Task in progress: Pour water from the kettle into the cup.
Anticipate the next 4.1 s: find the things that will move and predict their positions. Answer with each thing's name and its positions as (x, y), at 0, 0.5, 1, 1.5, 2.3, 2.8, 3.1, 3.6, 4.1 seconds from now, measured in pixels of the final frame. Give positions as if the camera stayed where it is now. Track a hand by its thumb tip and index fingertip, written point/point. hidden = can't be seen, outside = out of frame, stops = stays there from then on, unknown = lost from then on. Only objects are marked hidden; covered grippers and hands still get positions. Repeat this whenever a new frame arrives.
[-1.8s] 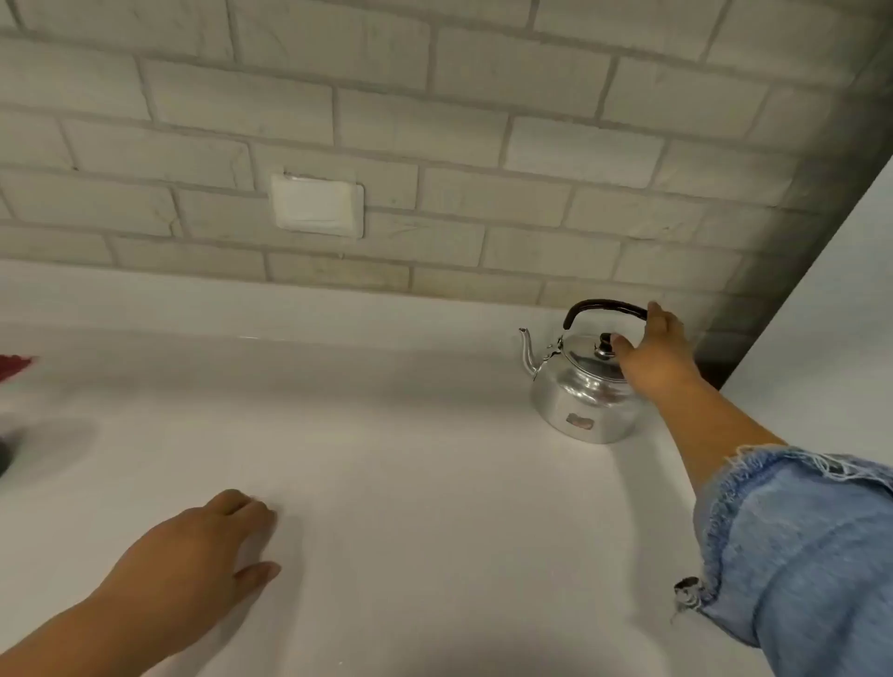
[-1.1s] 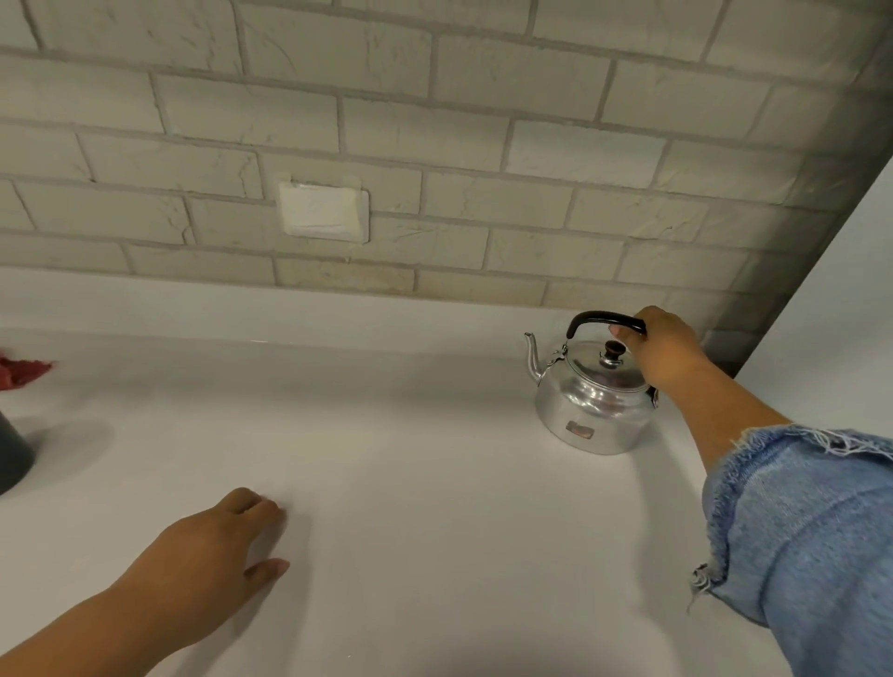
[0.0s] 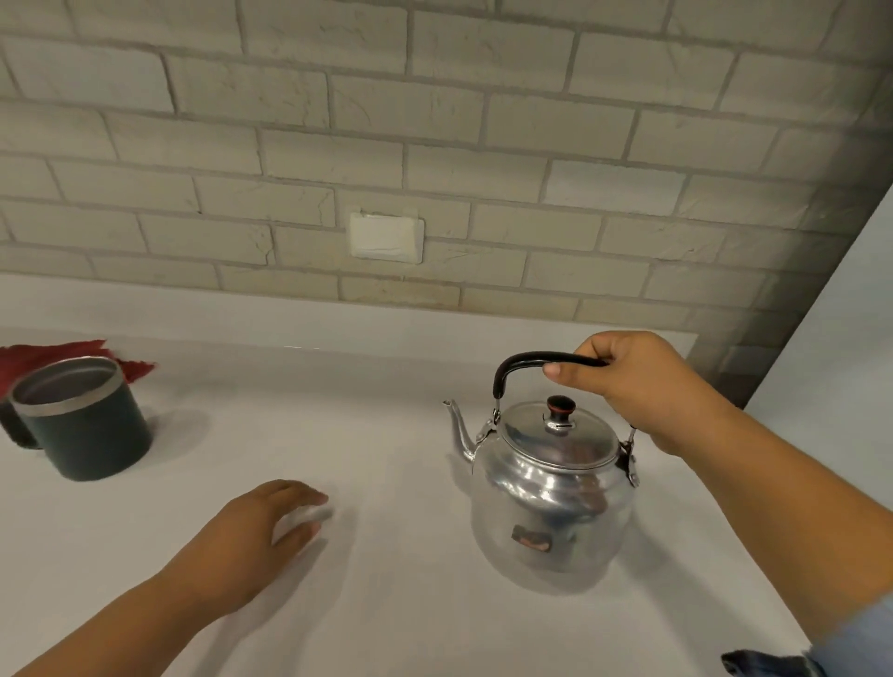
silver kettle with black handle: (550, 493) (331, 504) (150, 474) (111, 438) (121, 419) (114, 412) (124, 413) (137, 415) (138, 411)
left hand: (321, 521)/(333, 500) (101, 509)/(122, 500) outside outside/(13, 377) (5, 392)/(22, 384) stops
right hand: (541, 365)/(569, 380) (308, 366)/(347, 379) (106, 334)/(154, 348) (45, 310)/(84, 318) (39, 295)/(63, 287) (32, 292)/(40, 279) (28, 291)/(53, 283) (32, 293)/(69, 286) (27, 289)/(65, 283)

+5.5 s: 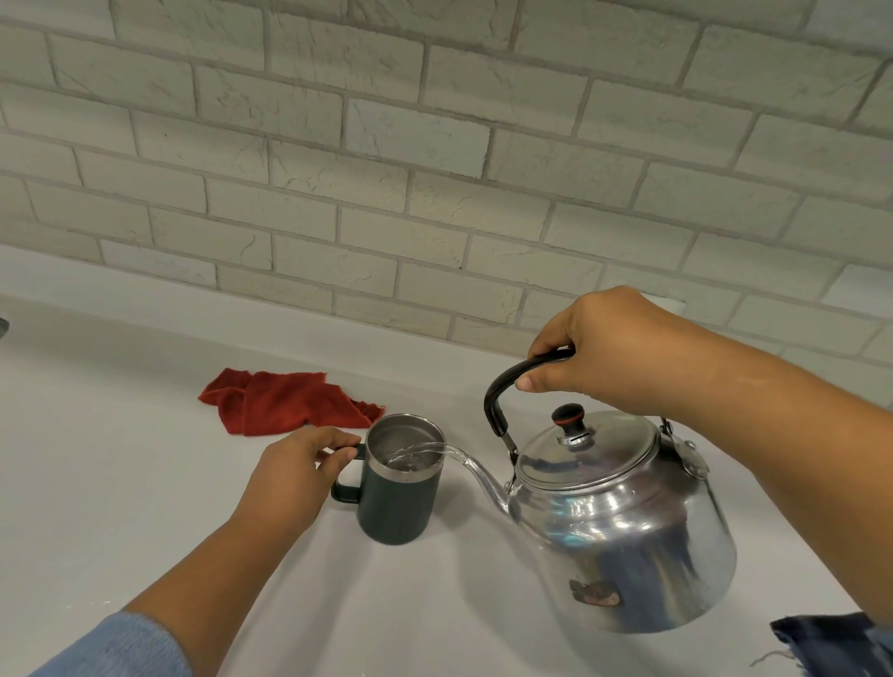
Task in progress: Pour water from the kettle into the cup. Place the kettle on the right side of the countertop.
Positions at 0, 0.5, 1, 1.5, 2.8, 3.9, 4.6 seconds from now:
silver kettle with black handle: (611, 519) (615, 519) (618, 517) (619, 519) (584, 526) (648, 606) outside
left hand: (351, 447)/(358, 438) (350, 446)/(359, 439) (351, 445)/(358, 439) (351, 446)/(358, 439) (350, 446)/(357, 439) (421, 463)/(424, 434) (686, 590)/(691, 573)
right hand: (510, 378)/(519, 366) (509, 376)/(518, 364) (506, 375)/(515, 362) (504, 376)/(513, 365) (502, 387)/(513, 377) (653, 459)/(689, 479) outside

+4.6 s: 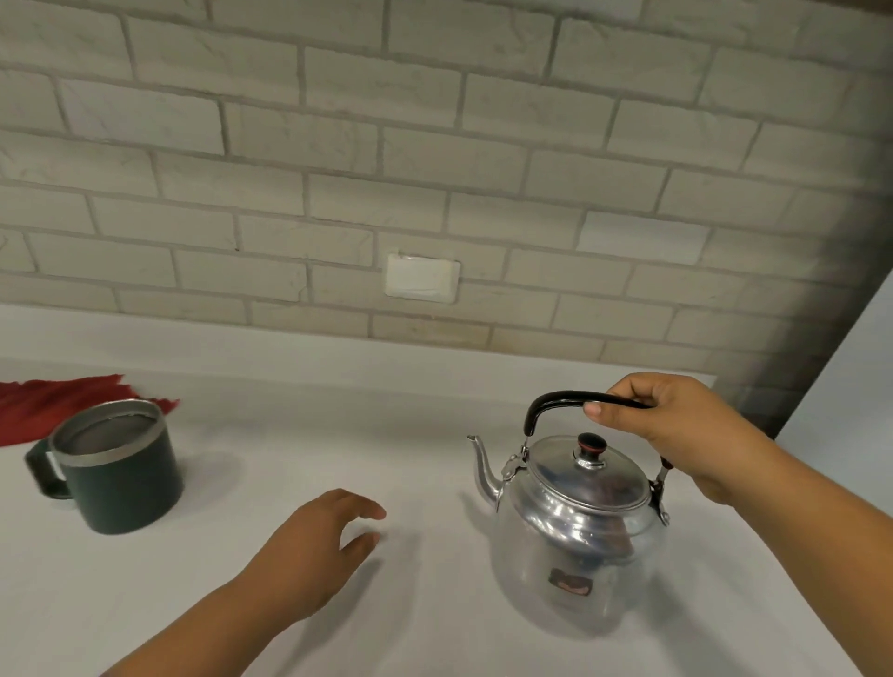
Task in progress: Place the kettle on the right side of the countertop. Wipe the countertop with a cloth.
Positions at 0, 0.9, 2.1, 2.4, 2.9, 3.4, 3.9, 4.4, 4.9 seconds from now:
silver kettle with black handle: (578, 528) (655, 444) (649, 432) (641, 424) (642, 419) (648, 423) stops
red cloth: (49, 405) (49, 405) (49, 405) (49, 405) (49, 405) (49, 405) (49, 405) (49, 405) (88, 422)
left hand: (379, 526)/(392, 510) (472, 534)/(453, 476) (478, 531)/(459, 469) (476, 533)/(458, 472) (464, 513)/(458, 482) (359, 524)/(374, 521) outside (13, 441)/(16, 406) outside
right hand: (580, 407)/(599, 417) (672, 344)/(683, 377) (634, 441)/(693, 409) (629, 431)/(687, 402) (627, 434)/(675, 397) (518, 473)/(513, 477) (297, 517)/(282, 524) (196, 519)/(182, 523) (152, 516)/(147, 521)

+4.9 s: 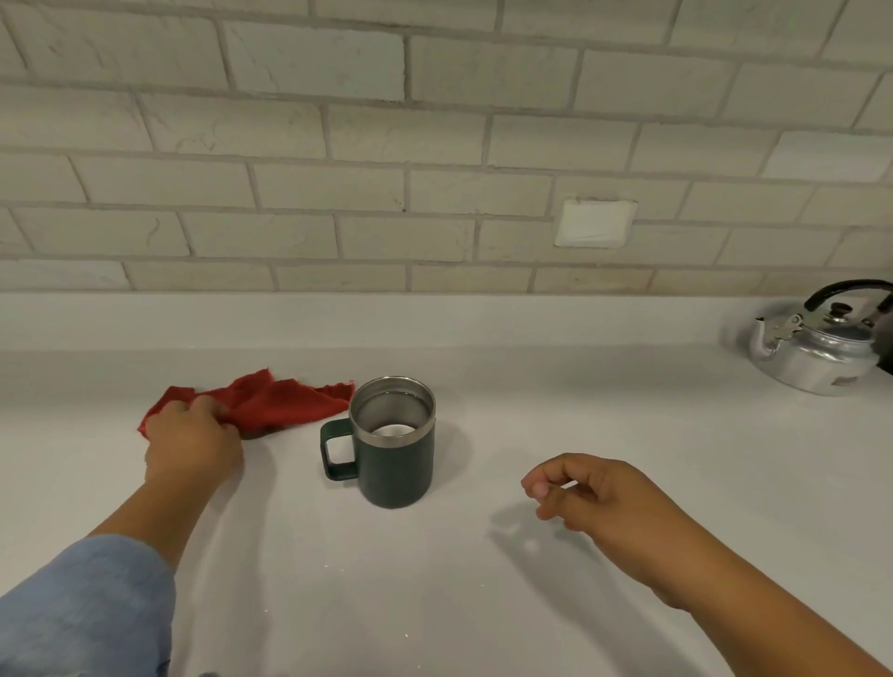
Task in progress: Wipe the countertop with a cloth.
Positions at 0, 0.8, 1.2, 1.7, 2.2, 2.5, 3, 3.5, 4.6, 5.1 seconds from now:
red cloth: (254, 405) (392, 500) (658, 542) outside outside outside (785, 439) (819, 442) (709, 413) (686, 510)
left hand: (216, 425)/(216, 414) (394, 471)/(375, 401) (632, 491)/(617, 429) (758, 510)/(779, 502) (803, 512)/(820, 498) (770, 498)/(798, 486) (731, 492)/(760, 477) (610, 524)/(600, 492) (613, 508)/(595, 464) (611, 508)/(590, 464)
right hand: (531, 486)/(522, 492) (473, 554)/(440, 480) (656, 527)/(646, 458) outside outside outside (798, 419)/(794, 384) (822, 418)/(823, 388) (707, 399)/(705, 370) (680, 489)/(648, 469)

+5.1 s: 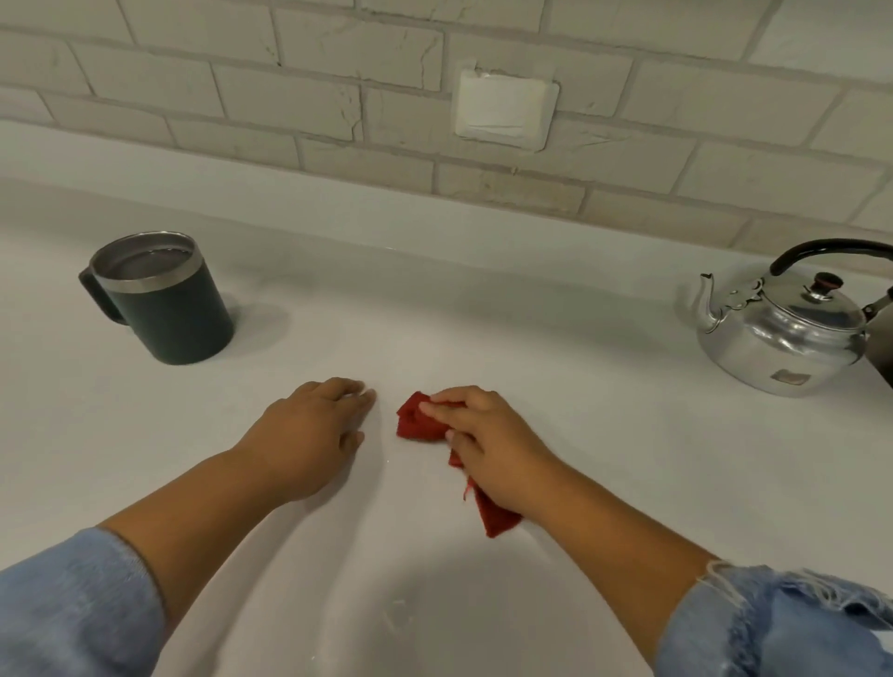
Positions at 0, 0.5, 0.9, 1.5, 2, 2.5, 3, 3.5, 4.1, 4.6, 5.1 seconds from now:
red cloth: (453, 449) (423, 454) (515, 389) (539, 321) (302, 405) (549, 373) (333, 496) (805, 519) (463, 638) (697, 617) outside
left hand: (364, 422)/(376, 377) (290, 443)/(299, 395) (283, 449)/(299, 400) (281, 443)/(303, 396) (227, 435)/(254, 402) (209, 484)/(235, 445) (202, 492)/(237, 457) (290, 507)/(305, 452) (293, 513)/(316, 461) (292, 517)/(316, 459) (199, 525)/(237, 478)
right hand: (448, 425)/(426, 396) (428, 488)/(410, 412) (526, 354)/(506, 326) (530, 309)/(547, 283) (309, 414)/(286, 377) (550, 351)/(537, 329) (354, 497)/(325, 456) (812, 484)/(797, 448) (479, 633)/(453, 565) (682, 641)/(687, 565) (497, 635)/(487, 559)

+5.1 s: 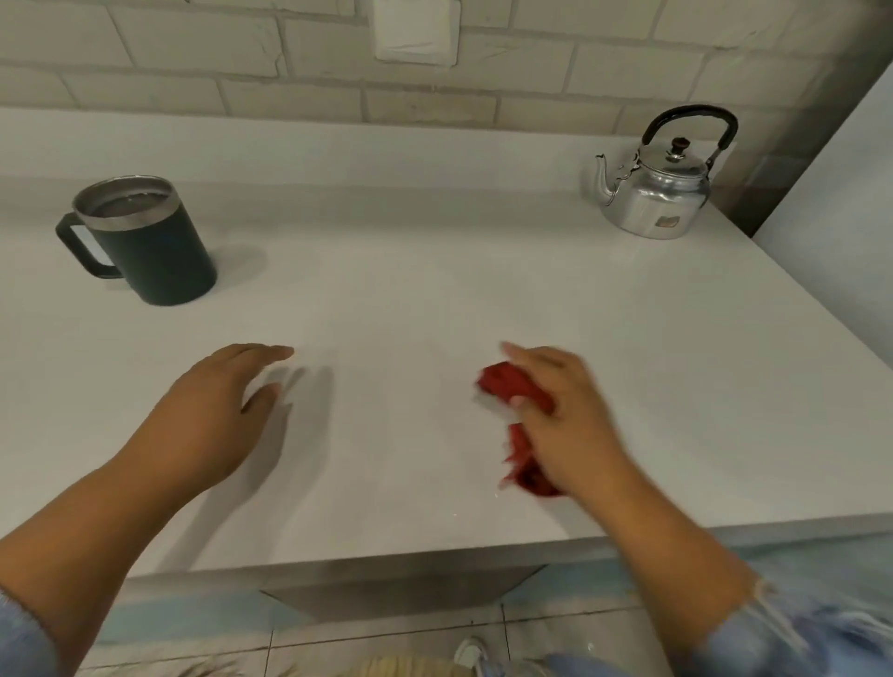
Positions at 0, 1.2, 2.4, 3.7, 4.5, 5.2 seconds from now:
red cloth: (519, 419) (336, 351) (165, 418) (11, 429) (31, 392) outside
left hand: (275, 385)/(290, 351) (69, 454)/(70, 412) outside/(1, 433) outside outside outside
right hand: (516, 394)/(500, 343) (333, 369)/(328, 320) (174, 393)/(107, 378) (32, 456)/outside (50, 378)/(3, 354) (7, 379)/outside

